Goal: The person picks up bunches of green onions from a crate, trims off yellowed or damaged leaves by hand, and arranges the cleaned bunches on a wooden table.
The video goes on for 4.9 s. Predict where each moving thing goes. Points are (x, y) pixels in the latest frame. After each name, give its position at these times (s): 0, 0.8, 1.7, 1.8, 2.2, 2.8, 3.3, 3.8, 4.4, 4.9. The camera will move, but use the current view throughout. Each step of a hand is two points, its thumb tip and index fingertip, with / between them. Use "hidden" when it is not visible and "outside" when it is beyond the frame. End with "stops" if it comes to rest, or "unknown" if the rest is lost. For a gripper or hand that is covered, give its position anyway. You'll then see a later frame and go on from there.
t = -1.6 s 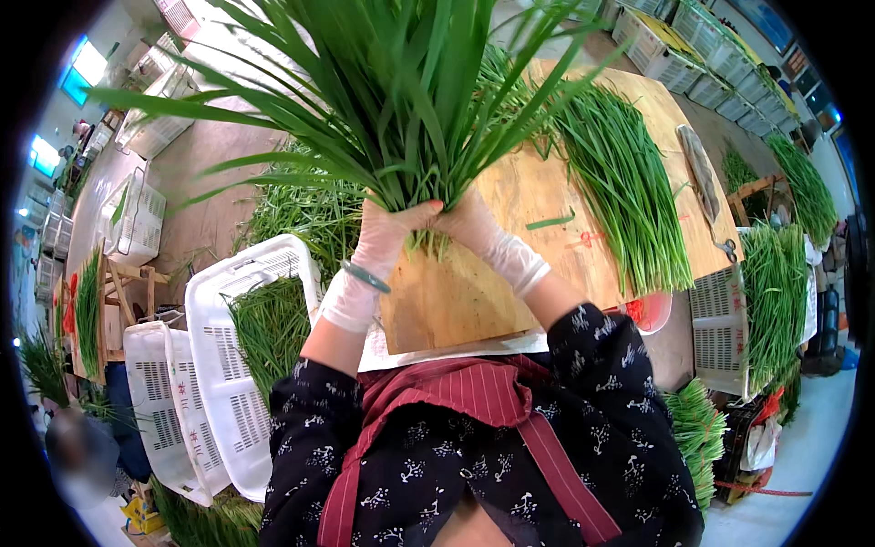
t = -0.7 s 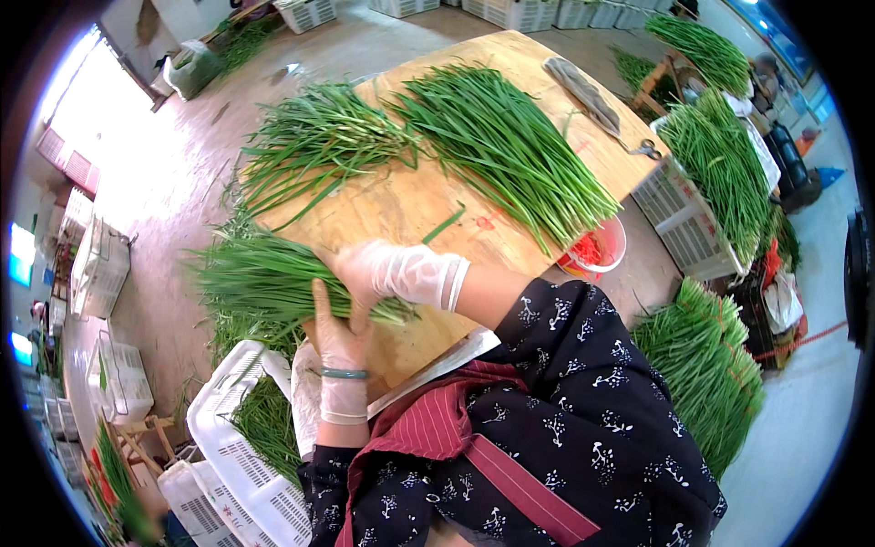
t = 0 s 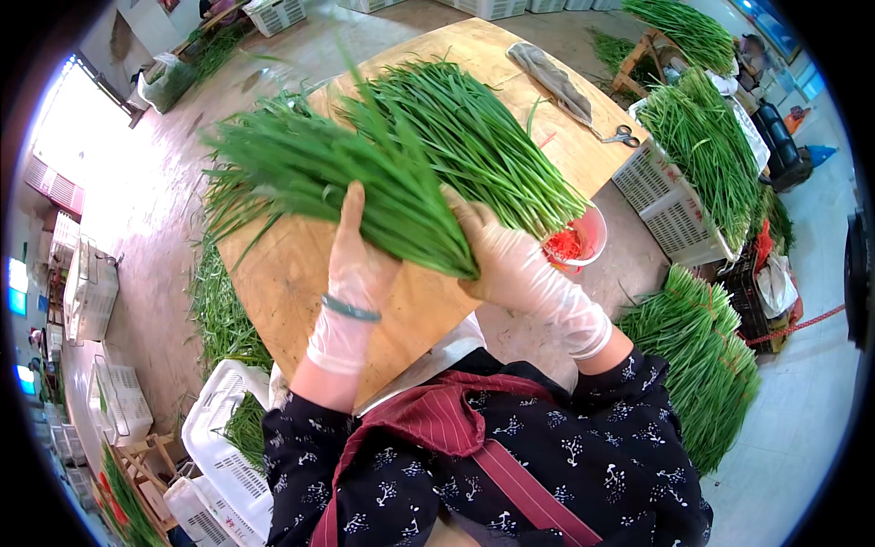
bunch of trimmed green onions: (358, 185) (460, 126) (469, 134) (469, 129) (469, 129) (469, 129) (469, 129) hidden hidden hidden
loose bunch of green onions: (260, 171) (260, 171) (260, 171) (260, 171) (260, 171) (260, 171) (260, 171) (260, 171) (269, 160) (211, 287)
left hand: (353, 185)/(386, 169) (454, 114)/(456, 117) (525, 145)/(528, 110) (531, 159)/(539, 132) (531, 161)/(539, 141) (526, 161)/(538, 140) unknown
right hand: (469, 271)/(456, 183) (539, 200)/(539, 136) (522, 210)/(541, 142) (523, 206)/(547, 142) (586, 166)/(579, 161) (562, 214)/(571, 207) (556, 189)/(556, 170) (427, 188)/(426, 156) (284, 127)/(313, 118) (237, 284)/(239, 256)

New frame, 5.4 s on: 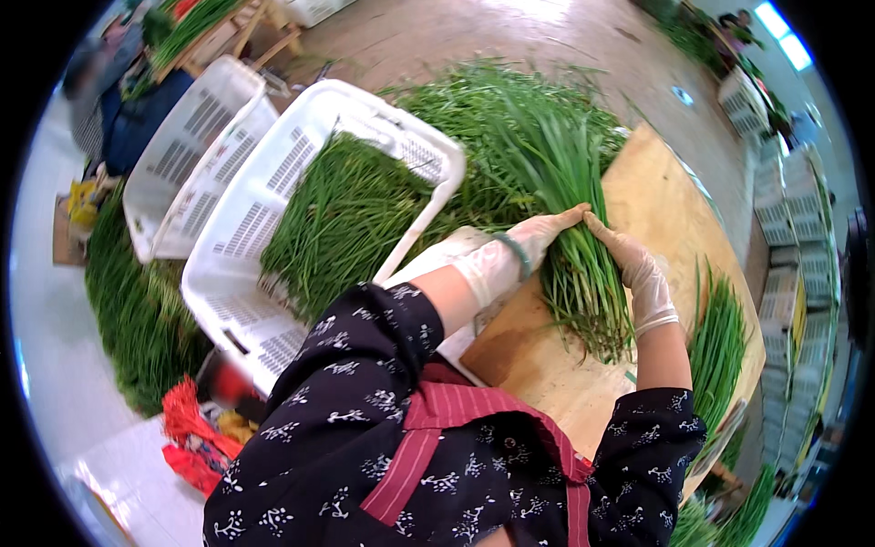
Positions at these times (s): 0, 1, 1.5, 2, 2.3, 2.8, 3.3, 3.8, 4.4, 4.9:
loose bunch of green onions: (574, 226) (759, 338) (767, 326) (758, 304) (721, 232) (608, 100) (532, 119) (466, 106) (404, 107) (359, 91)
left hand: (582, 208)/(588, 225) (749, 356)/(782, 266) (777, 323)/(784, 277) (761, 316)/(766, 284) (766, 232)/(762, 212) outside outside outside outside (270, 21)/(295, 11)
right hand: (587, 221)/(579, 240) (714, 304)/(719, 274) (752, 295)/(750, 248) (684, 285)/(721, 227) (601, 279)/(693, 238) (560, 345)/(569, 342) (736, 197)/(665, 157) (576, 204)/(559, 187) (571, 210)/(556, 198) (701, 325)/(693, 312)

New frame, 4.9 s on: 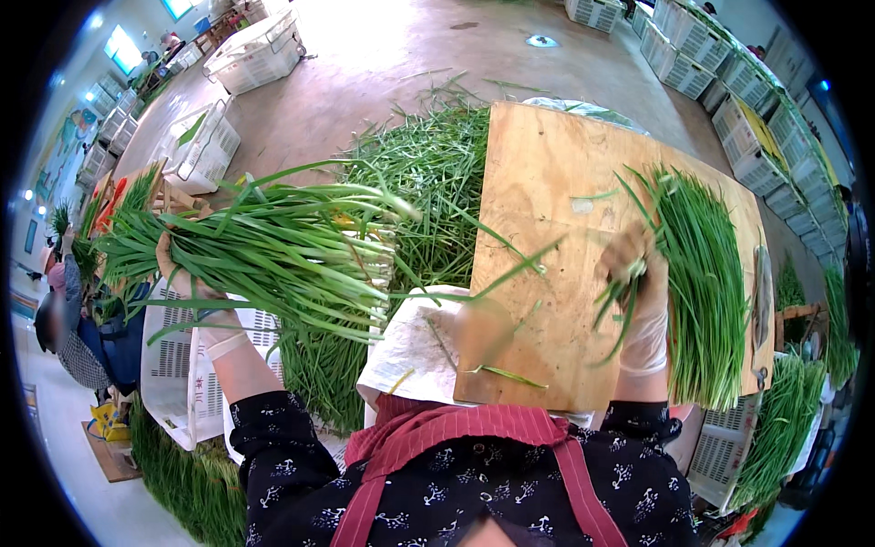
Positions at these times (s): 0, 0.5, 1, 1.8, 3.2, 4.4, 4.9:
loose bunch of green onions: (260, 246) (262, 257) (278, 257) (269, 264) (296, 246) (253, 265) (254, 268)
left hand: (169, 237)/(179, 220) (169, 250)/(179, 232) (178, 258)/(187, 238) (183, 256)/(190, 218) (189, 238)/(192, 220) (175, 281)/(179, 263) (173, 285)/(174, 268)
right hand: (626, 236)/(611, 231) (467, 253)/(452, 243) (386, 239)/(380, 208) (374, 248)/(350, 219) (429, 204)/(407, 196) (448, 178)/(429, 179) (444, 223)/(440, 232)

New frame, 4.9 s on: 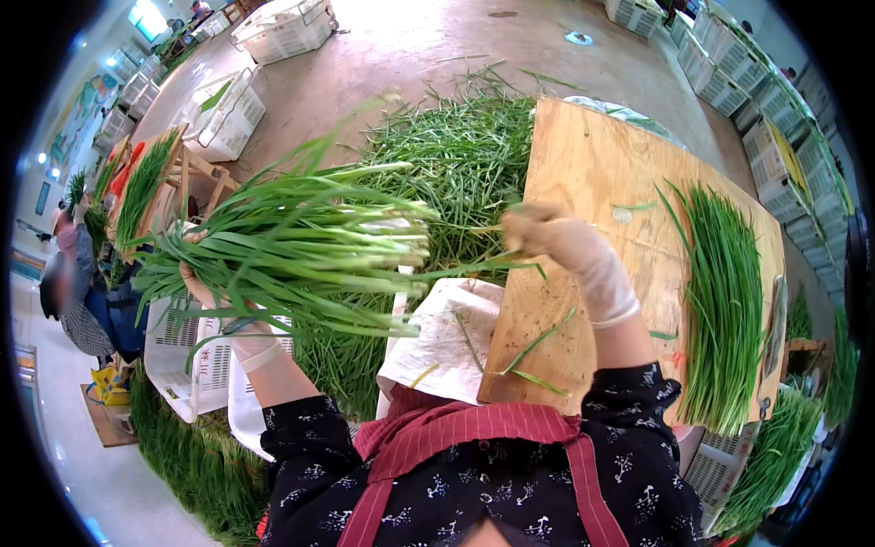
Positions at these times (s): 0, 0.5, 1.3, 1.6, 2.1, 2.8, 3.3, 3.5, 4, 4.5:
loose bunch of green onions: (280, 243) (292, 242) (304, 225) (301, 217) (307, 204) (299, 200) (314, 204) (303, 206) (310, 189) (308, 187)
left hand: (189, 256)/(191, 239) (196, 244)/(201, 226) (203, 247)/(213, 228) (209, 245)/(216, 228) (218, 229)/(227, 212) (222, 239)/(231, 223) (227, 236)/(239, 221) (221, 247)/(232, 229) (228, 248)/(234, 228) (231, 254)/(237, 236)
right hand: (500, 221)/(492, 229) (399, 205)/(396, 199) (416, 259)/(408, 212) (526, 180)/(503, 186) (418, 194)/(404, 186) (514, 145)/(497, 159) (428, 205)/(415, 224) (557, 173)/(540, 197) (426, 240)/(416, 234) (419, 213)/(411, 208)

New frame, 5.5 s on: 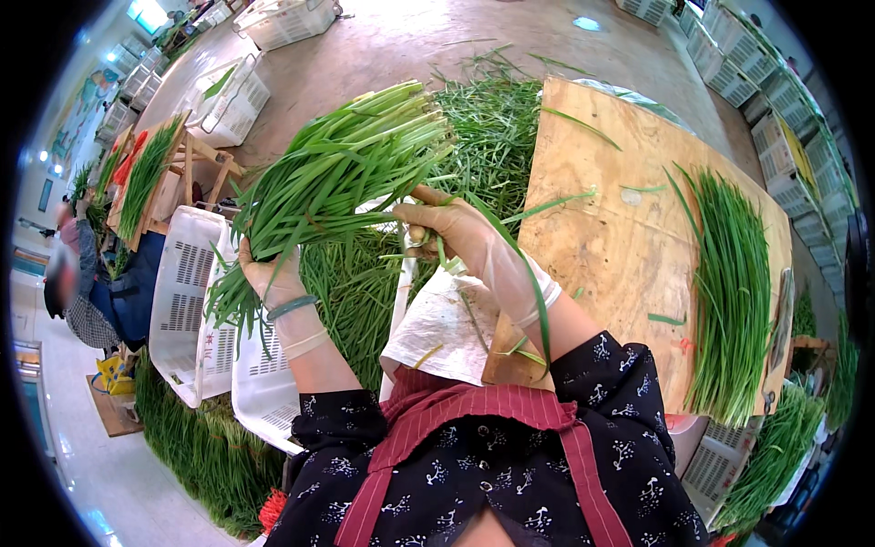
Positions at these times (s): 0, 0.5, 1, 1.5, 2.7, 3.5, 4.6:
loose bunch of green onions: (325, 175) (315, 183) (320, 180) (321, 188) (318, 197) (303, 209) (297, 230)
left hand: (243, 239)/(251, 218) (233, 252)/(239, 231) (238, 245)/(245, 226) (242, 254)/(249, 236) (240, 250)/(250, 228) (214, 262)/(222, 238) (204, 268)/(212, 233)
right hand: (400, 204)/(398, 202) (582, 135)/(570, 164) (411, 188)/(404, 190) (456, 144)/(449, 145) (379, 181)/(388, 187) (402, 160)/(417, 146) (458, 163)/(454, 149)

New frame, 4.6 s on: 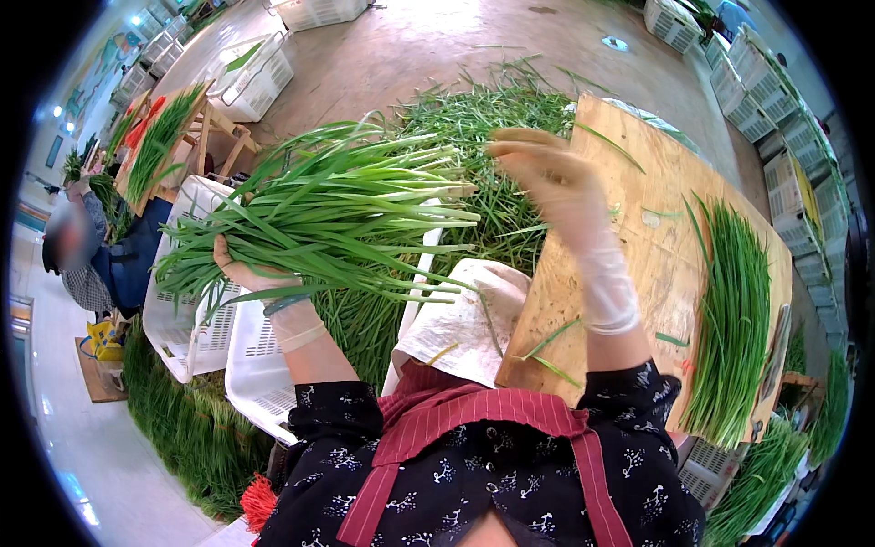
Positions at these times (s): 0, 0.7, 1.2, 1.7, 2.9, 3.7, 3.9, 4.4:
loose bunch of green onions: (321, 212) (323, 238) (330, 242) (335, 230) (334, 226) (344, 222) (345, 238) (353, 220)
left hand: (219, 239)/(232, 204) (216, 255)/(221, 237) (213, 243)/(215, 224) (218, 238)/(222, 216) (227, 245)/(237, 207) (241, 239)/(256, 213) (242, 236)/(262, 209) (252, 231)/(267, 214)
right hand: (508, 166)/(504, 151) (593, 186)/(573, 186) (429, 131)/(427, 102) (519, 101)/(497, 91) (457, 204)/(445, 183) (449, 160)/(442, 167) (451, 184)/(441, 185) (487, 160)/(476, 162)

